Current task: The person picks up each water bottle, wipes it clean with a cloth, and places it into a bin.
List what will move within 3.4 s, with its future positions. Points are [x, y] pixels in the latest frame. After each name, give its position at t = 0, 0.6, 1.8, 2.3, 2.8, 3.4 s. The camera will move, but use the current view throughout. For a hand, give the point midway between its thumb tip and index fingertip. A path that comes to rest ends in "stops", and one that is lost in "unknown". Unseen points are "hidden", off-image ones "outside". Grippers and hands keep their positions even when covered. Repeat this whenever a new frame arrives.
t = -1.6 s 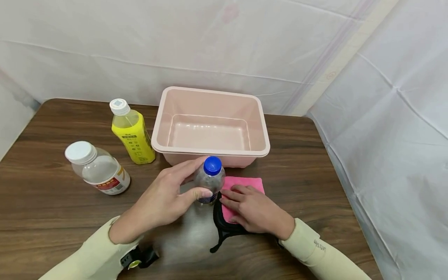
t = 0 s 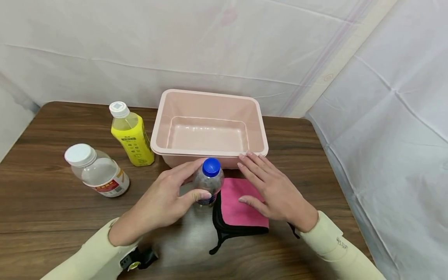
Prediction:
clear water bottle with blue cap: [208, 183] [208, 183] [208, 183] [208, 179] [206, 169] hidden
left hand: [205, 175] [205, 175] [205, 175] [204, 172] [204, 164] unknown
right hand: [233, 182] [243, 165] [260, 143] [259, 139] [258, 139] unknown

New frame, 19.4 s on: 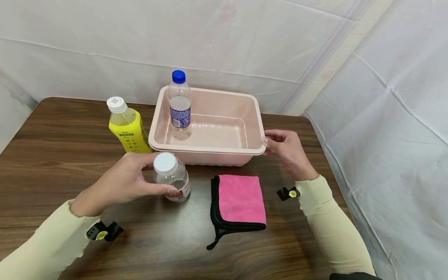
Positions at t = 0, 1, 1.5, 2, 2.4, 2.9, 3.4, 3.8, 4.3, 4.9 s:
wide clear bottle with white cap and red label: [173, 178] [187, 180] [190, 180] stops
left hand: [168, 180] [185, 181] [191, 181] stops
right hand: [256, 136] [256, 136] [256, 136] [257, 136] [256, 136] [259, 134] [252, 145] [243, 156] [233, 171] [219, 188]

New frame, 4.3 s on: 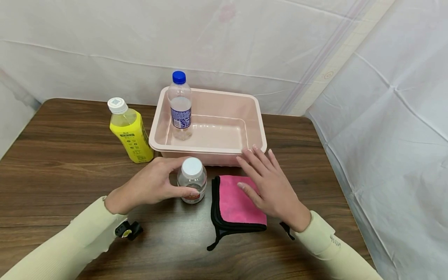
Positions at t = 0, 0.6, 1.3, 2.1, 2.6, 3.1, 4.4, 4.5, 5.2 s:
pink cloth with black trim: [239, 204] [239, 204] [237, 203] [230, 206] [228, 190] [212, 186] [212, 185] [212, 188] [217, 204]
right hand: [233, 171] [219, 189] [216, 202] [220, 194] [221, 177] [201, 168] [205, 174] [205, 176] [208, 191]

